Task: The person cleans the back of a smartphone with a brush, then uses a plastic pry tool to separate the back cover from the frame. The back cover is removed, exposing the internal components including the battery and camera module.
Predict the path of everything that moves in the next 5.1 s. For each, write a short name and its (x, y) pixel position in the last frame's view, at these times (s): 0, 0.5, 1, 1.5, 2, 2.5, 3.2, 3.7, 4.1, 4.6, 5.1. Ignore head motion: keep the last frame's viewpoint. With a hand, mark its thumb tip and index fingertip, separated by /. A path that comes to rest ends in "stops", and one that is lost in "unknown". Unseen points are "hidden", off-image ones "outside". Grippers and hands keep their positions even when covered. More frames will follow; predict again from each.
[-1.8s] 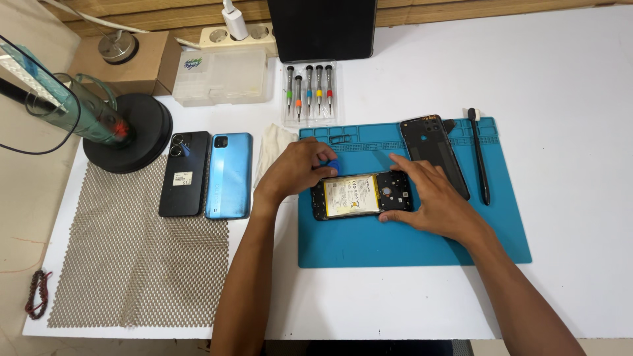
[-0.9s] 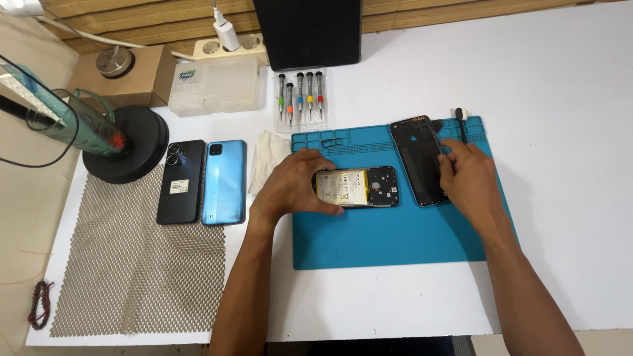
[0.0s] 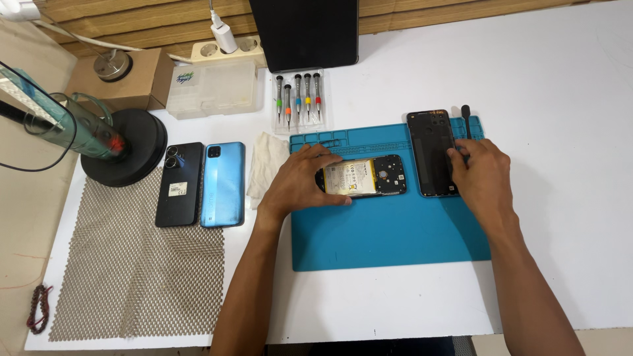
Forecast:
opened smartphone with exposed battery: (361, 177) (346, 174) (346, 187) (346, 187) (346, 187) (347, 186) (356, 189) stops
black phone back cover: (435, 153) (416, 156) stops
orange-banded precision screwdriver: (288, 106) (288, 106) (288, 106) (279, 108) (271, 106) (296, 143) (298, 152) (302, 153) (303, 153) (306, 154) (313, 159)
black cleaning brush: (469, 138) (447, 157) stops
left hand: (348, 208)/(336, 162) (295, 135)/(284, 134) (287, 140)/(286, 146) (270, 134)/(284, 135) (271, 128)/(274, 117) (311, 140)/(286, 106) (314, 158)/(298, 126) (317, 158)/(304, 129) (319, 160)/(308, 130) (320, 163)/(310, 132) (329, 170)/(324, 140)
right hand: (452, 153)/(457, 143) (363, 185)/(367, 158) (311, 152)/(311, 141) (285, 123)/(294, 110) (292, 123)/(301, 110) (341, 198)/(349, 156) (354, 222)/(355, 168) (336, 225)/(343, 174) stops

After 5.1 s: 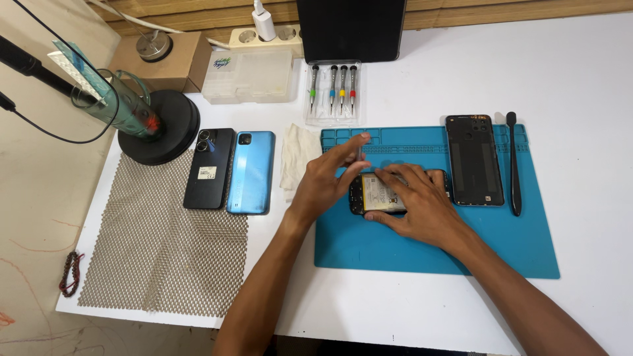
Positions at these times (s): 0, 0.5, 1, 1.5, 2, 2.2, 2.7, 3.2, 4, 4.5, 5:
orange-banded precision screwdriver: (359, 155) (357, 154) (356, 156) (358, 158) (346, 149) (340, 147) (353, 156) (349, 159) (349, 159) (342, 149) (342, 159)
left hand: (367, 168)/(365, 136) (367, 168)/(360, 130) (352, 151)/(357, 134) (359, 155)/(366, 136) (357, 158)/(344, 120) (349, 157)/(333, 117) (355, 172)/(356, 134) (342, 154)/(348, 134) (344, 152)/(349, 132) (350, 165)/(335, 119) (350, 176)/(335, 130)
right hand: (368, 225)/(379, 176) (368, 226)/(379, 176) (366, 224)/(380, 175) (365, 199)/(371, 171) (361, 183)/(362, 177) (361, 180)/(361, 176) (365, 174)/(366, 174) (364, 179)/(364, 176) (361, 186)/(359, 173) (357, 225)/(360, 174) (358, 225)/(361, 174)

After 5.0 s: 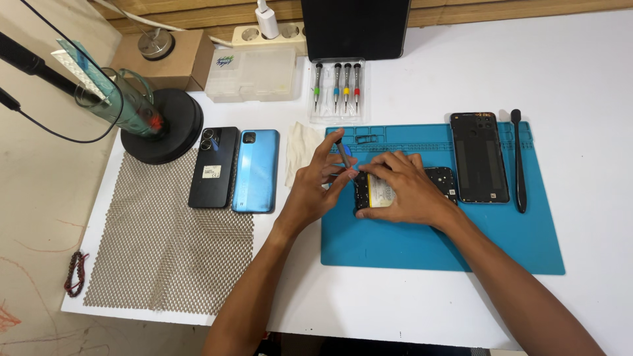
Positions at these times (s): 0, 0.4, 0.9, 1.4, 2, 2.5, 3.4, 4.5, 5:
orange-banded precision screwdriver: (345, 158) (347, 161) (363, 171) (355, 166) (350, 168) (352, 168) (353, 163) (361, 171) (363, 178)
left hand: (353, 175)/(338, 129) (354, 177)/(343, 135) (374, 184)/(372, 150) (354, 169)/(359, 144) (348, 166)/(354, 150) (351, 167)/(355, 152) (364, 178)/(346, 136) (359, 166)/(364, 151) (362, 167)/(367, 153)

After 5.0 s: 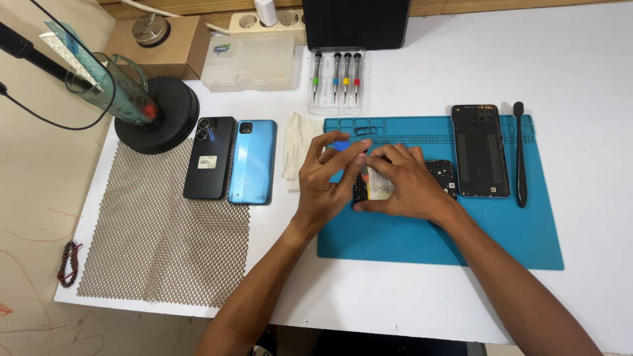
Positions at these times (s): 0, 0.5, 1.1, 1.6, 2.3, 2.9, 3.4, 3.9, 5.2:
orange-banded precision screwdriver: (363, 170) (353, 156) (351, 154) (351, 160) (356, 169) (356, 168) (352, 167) (353, 168) (361, 173)
left hand: (361, 159)/(366, 144) (363, 167)/(358, 142) (361, 165)/(349, 125) (359, 174)/(353, 134) (359, 185)/(361, 147) (359, 184)/(363, 147) (360, 186)/(355, 141) (362, 185)/(358, 142) (370, 189)/(368, 150)

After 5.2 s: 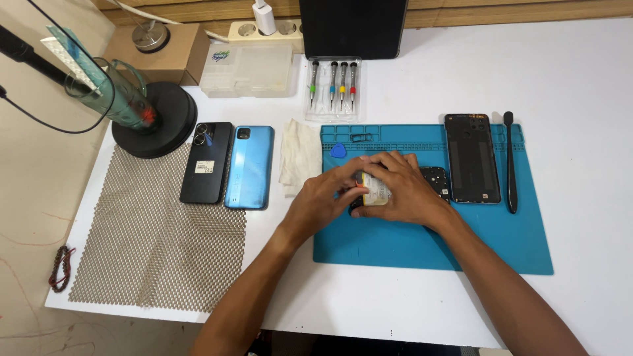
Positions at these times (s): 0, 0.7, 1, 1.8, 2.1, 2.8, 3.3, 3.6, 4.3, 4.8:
orange-banded precision screwdriver: (358, 179) (357, 176) (357, 178) (357, 176) (359, 176) (346, 166) (337, 159) (348, 174) (355, 186) (353, 183)
left hand: (366, 194)/(365, 156) (366, 192)/(364, 154) (367, 193)/(365, 153) (358, 184)/(363, 153) (358, 189)/(363, 153) (357, 186)/(337, 133) (352, 177)/(321, 127) (357, 194)/(345, 140) (363, 204)/(368, 166) (356, 205)/(358, 163)
right hand: (357, 225)/(358, 177) (356, 224)/(361, 173) (355, 225)/(358, 174) (356, 223)/(361, 174) (357, 222)/(361, 175) (357, 224)/(358, 169) (362, 195)/(360, 186) (366, 191)/(362, 181) (375, 165)/(374, 155) (381, 155)/(374, 137)

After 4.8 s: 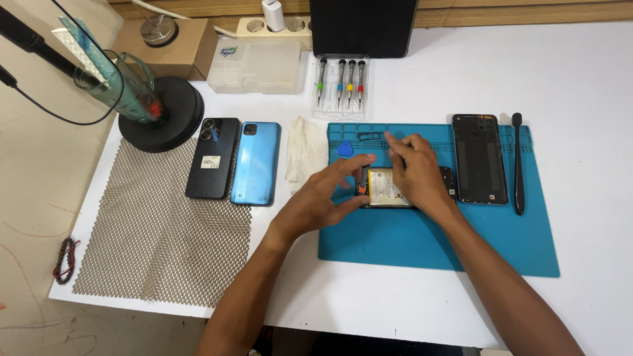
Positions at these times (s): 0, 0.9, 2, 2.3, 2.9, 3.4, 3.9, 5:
orange-banded precision screwdriver: (362, 181) (360, 182) (357, 182) (360, 177) (347, 163) (353, 169) (362, 177) (362, 179)
left hand: (364, 203)/(368, 161) (367, 200)/(370, 159) (357, 185)/(364, 170) (365, 196)/(365, 148) (357, 183)/(336, 131) (361, 186)/(351, 138) (361, 193)/(367, 154) (372, 191)/(369, 156)
right hand: (388, 154)/(382, 136) (389, 155)/(387, 149) (375, 224)/(370, 183) (368, 222)/(364, 191) (365, 208)/(363, 204) (389, 171)/(393, 169) (392, 162)/(396, 152) (370, 204)/(368, 159)

